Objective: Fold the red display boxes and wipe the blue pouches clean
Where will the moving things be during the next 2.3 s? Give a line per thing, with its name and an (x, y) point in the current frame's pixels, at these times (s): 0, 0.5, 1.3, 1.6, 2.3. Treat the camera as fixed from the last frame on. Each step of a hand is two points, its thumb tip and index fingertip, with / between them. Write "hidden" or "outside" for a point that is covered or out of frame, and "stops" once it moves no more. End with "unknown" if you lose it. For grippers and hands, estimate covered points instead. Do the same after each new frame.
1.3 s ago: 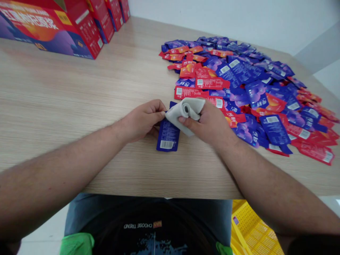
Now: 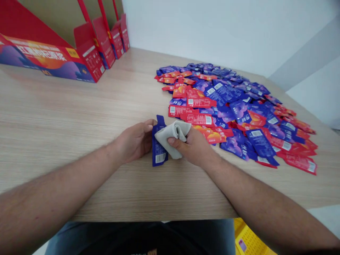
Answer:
rolled white cloth: (173, 135) (183, 126) (189, 122) (179, 130) (163, 157)
blue pouch: (159, 144) (157, 138) (163, 139) (169, 144) (163, 136)
left hand: (156, 129)/(157, 128) (164, 127)/(156, 118) (160, 128)/(159, 130) (164, 132)/(162, 135) (160, 129)/(156, 131)
right hand: (167, 139)/(169, 138) (177, 127)/(176, 125) (180, 125)/(180, 119) (174, 134)/(176, 126) (165, 163)/(162, 154)

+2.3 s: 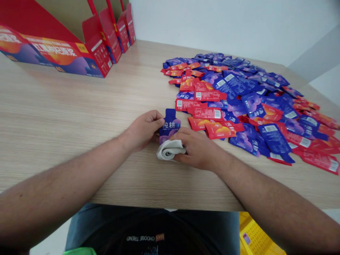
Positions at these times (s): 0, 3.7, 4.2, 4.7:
rolled white cloth: (170, 149) hidden (176, 135) (172, 136)
blue pouch: (169, 130) hidden (3, 69) (3, 69)

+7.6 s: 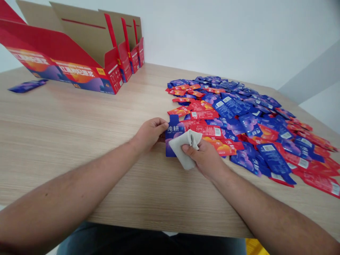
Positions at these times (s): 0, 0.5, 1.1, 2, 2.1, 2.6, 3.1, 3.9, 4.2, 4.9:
rolled white cloth: (185, 147) (184, 149) (190, 142) (190, 145) (181, 160) (193, 140) (183, 156) (191, 141) (185, 150) (183, 152)
blue pouch: (173, 137) (177, 156) (176, 157) (176, 158) (175, 159) (177, 156) (176, 158) (177, 154) (178, 153) (178, 149)
left hand: (171, 125)/(167, 128) (177, 139)/(174, 141) (179, 141)/(175, 141) (178, 140)/(174, 141) (179, 140)/(175, 143) (177, 139)/(174, 140) (179, 141)/(174, 142) (177, 139)/(174, 139) stops
right hand: (180, 146)/(178, 141) (184, 153)/(182, 144) (188, 146)/(186, 139) (188, 149)/(184, 143) (187, 154)/(181, 147) (189, 147)/(186, 140) (187, 153)/(182, 147) (187, 148)/(185, 139) (184, 155)/(181, 147) (182, 159)/(178, 148)

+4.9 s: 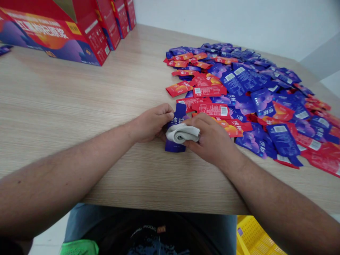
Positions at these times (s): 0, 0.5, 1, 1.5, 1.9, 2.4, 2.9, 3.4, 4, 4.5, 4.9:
rolled white cloth: (182, 134) (173, 151) (182, 146) (196, 118) (197, 116) (206, 117) (195, 120) (204, 116) (178, 143) (184, 131) (185, 132)
blue pouch: (176, 130) (177, 127) (176, 128) (178, 136) (176, 143) (169, 128) (172, 122) (176, 136) (178, 130) (176, 133) (176, 133)
left hand: (174, 117)/(173, 118) (174, 117)/(173, 117) (173, 116)/(172, 115) (177, 120)/(174, 121) (179, 126)/(175, 126) (171, 113)/(171, 112) (175, 116)/(179, 113) (180, 121)/(177, 124) (177, 119)/(173, 122) (173, 116)/(171, 119) (172, 116)/(172, 118)
right hand: (181, 142)/(176, 130) (179, 149)/(172, 142) (184, 147)/(177, 141) (187, 125)/(188, 116) (188, 122)/(189, 115) (196, 121)/(197, 111) (186, 123)/(184, 118) (194, 119)/(196, 110) (183, 142)/(178, 133) stops

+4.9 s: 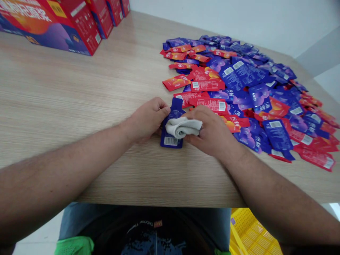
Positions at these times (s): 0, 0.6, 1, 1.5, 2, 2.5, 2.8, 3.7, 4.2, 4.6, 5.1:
rolled white cloth: (183, 127) (194, 112) (191, 116) (198, 108) (198, 109) (195, 118) (189, 123) (179, 128) (170, 142) (166, 145) (165, 144)
blue pouch: (173, 127) (174, 133) (170, 139) (171, 137) (170, 134) (90, 67) (33, 87) outside stops
left hand: (169, 110)/(169, 113) (174, 114)/(171, 116) (177, 119)/(174, 121) (175, 119)/(173, 121) (172, 115)/(170, 118) (56, 61)/(63, 65) (9, 85)/(11, 89) (72, 84)/(77, 85) (187, 94)/(188, 91) (185, 97)/(193, 92) (229, 95)/(225, 93)
right hand: (180, 139)/(174, 129) (186, 123)/(185, 114) (187, 119)/(188, 110) (188, 117)/(189, 109) (192, 112)/(192, 105) (188, 118)/(188, 115) (185, 123)/(185, 119) (181, 133)/(178, 127) (175, 145)/(169, 136) (172, 146)/(170, 137) (172, 147)/(169, 135)

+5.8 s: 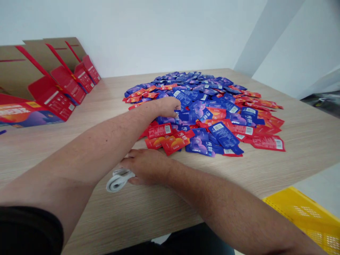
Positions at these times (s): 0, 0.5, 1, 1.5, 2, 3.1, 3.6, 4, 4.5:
rolled white cloth: (119, 181) (119, 186) (120, 190) (117, 168) (126, 159) (139, 140) (138, 139) (137, 141) (134, 151)
blue pouch: (181, 116) (133, 110) (116, 143) (123, 156) (122, 161) (128, 162) (123, 169) (126, 168) (125, 161)
blue pouch: hidden (150, 98) (131, 137) (131, 137) (131, 137) (131, 137) (131, 137) (131, 137) hidden
left hand: (176, 116)/(177, 113) (133, 102)/(132, 104) (113, 132)/(116, 133) (122, 146)/(123, 148) (121, 146)/(121, 150) (125, 149)/(124, 153) (121, 155)/(118, 161) (124, 153)/(123, 158) (121, 144)/(122, 149)
right hand: (127, 180)/(122, 168) (127, 186)/(122, 175) (126, 191)/(117, 186) (122, 167)/(114, 157) (132, 160)/(121, 153) (132, 145)/(134, 139) (129, 146)/(133, 141) (131, 149)/(131, 143) (136, 156)/(130, 150)

